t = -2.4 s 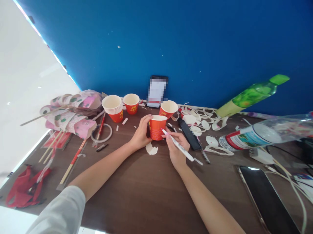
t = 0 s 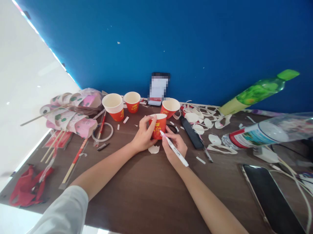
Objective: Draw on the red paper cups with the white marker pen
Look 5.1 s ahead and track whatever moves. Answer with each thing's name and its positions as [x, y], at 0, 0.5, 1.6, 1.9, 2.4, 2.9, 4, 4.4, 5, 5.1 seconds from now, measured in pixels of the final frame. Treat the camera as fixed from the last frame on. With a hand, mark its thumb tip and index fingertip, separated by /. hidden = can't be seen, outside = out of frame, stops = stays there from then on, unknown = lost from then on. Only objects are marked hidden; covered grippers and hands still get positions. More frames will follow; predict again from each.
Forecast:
right hand: [162, 137]/[163, 134] [164, 135]/[166, 134] [162, 137]/[163, 135] [163, 136]/[163, 134] [164, 135]/[165, 133] [167, 135]/[169, 134] [166, 134]/[168, 131] [167, 134]/[169, 133] [162, 137]/[164, 134] [163, 136]/[164, 133]

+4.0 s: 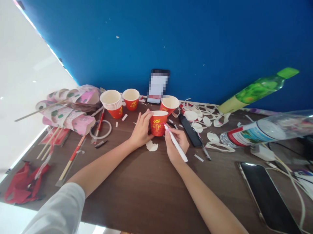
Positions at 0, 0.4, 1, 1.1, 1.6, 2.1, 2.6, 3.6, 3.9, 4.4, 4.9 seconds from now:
right hand: [166, 131]/[168, 129] [167, 132]/[168, 131] [162, 134]/[163, 131] [162, 134]/[164, 130] [165, 132]/[167, 129] [170, 135]/[169, 130] [161, 136]/[162, 132] [163, 133]/[164, 129] [164, 133]/[166, 130] [174, 132]/[171, 126] [168, 129]/[169, 127]

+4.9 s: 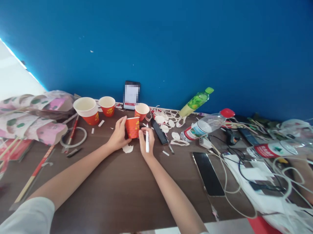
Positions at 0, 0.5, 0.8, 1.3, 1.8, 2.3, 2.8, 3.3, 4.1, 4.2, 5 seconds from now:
white marker pen: [147, 140] [145, 137] [147, 137] [152, 143] [153, 145] [152, 145] [153, 144] [156, 142] stops
left hand: [129, 136]/[127, 115] [131, 136]/[127, 116] [132, 136]/[125, 113] [131, 138]/[130, 116] [132, 139]/[132, 120] [133, 138]/[132, 121] [133, 138]/[133, 121] [132, 138]/[131, 119] stops
right hand: [140, 131]/[141, 129] [132, 135]/[140, 127] [136, 132]/[142, 126] [144, 133]/[146, 129] [141, 135]/[143, 135] [139, 135]/[140, 135] [140, 133]/[142, 133] [146, 132]/[147, 132] stops

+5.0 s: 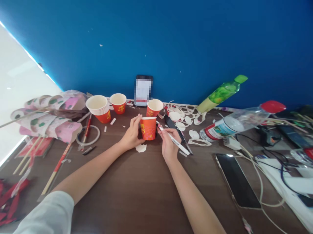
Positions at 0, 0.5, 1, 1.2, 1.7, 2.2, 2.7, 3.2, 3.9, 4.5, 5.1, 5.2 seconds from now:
white marker pen: [172, 143] [172, 143] [172, 143] [173, 142] [173, 146] [168, 147] [166, 146] [165, 146] [166, 145] [166, 148] [161, 148] [161, 148]

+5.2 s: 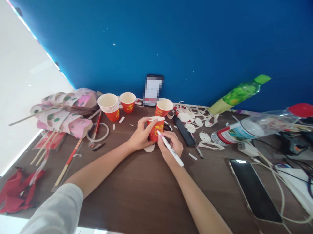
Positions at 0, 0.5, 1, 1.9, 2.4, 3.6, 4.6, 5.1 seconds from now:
white marker pen: [171, 149] [173, 149] [176, 148] [171, 149] [171, 148] [180, 151] [169, 148] [170, 146]
left hand: [155, 137]/[157, 119] [154, 137]/[156, 118] [153, 138]/[151, 115] [155, 136]/[156, 119] [154, 136]/[156, 119] [152, 137]/[151, 114] [153, 134]/[153, 116] [153, 134]/[153, 117]
right hand: [160, 136]/[159, 134] [162, 135]/[162, 133] [165, 134]/[166, 131] [159, 137]/[159, 135] [161, 136]/[161, 134] [177, 137]/[169, 134] [158, 137]/[158, 135] [159, 136]/[160, 133]

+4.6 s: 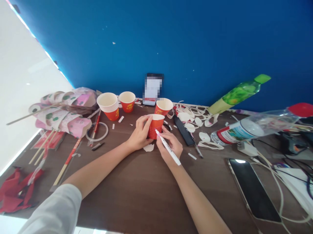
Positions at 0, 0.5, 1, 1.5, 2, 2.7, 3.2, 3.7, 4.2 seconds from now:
white marker pen: [168, 148] [169, 146] [172, 146] [173, 145] [173, 144] [178, 147] [169, 149] [168, 148] [171, 147]
right hand: [158, 136]/[158, 135] [158, 136]/[160, 132] [162, 134]/[163, 133] [162, 133]/[163, 132] [163, 133]/[164, 132] [171, 134]/[168, 131] [159, 138]/[159, 135] [158, 136]/[158, 133] [162, 135]/[162, 133]

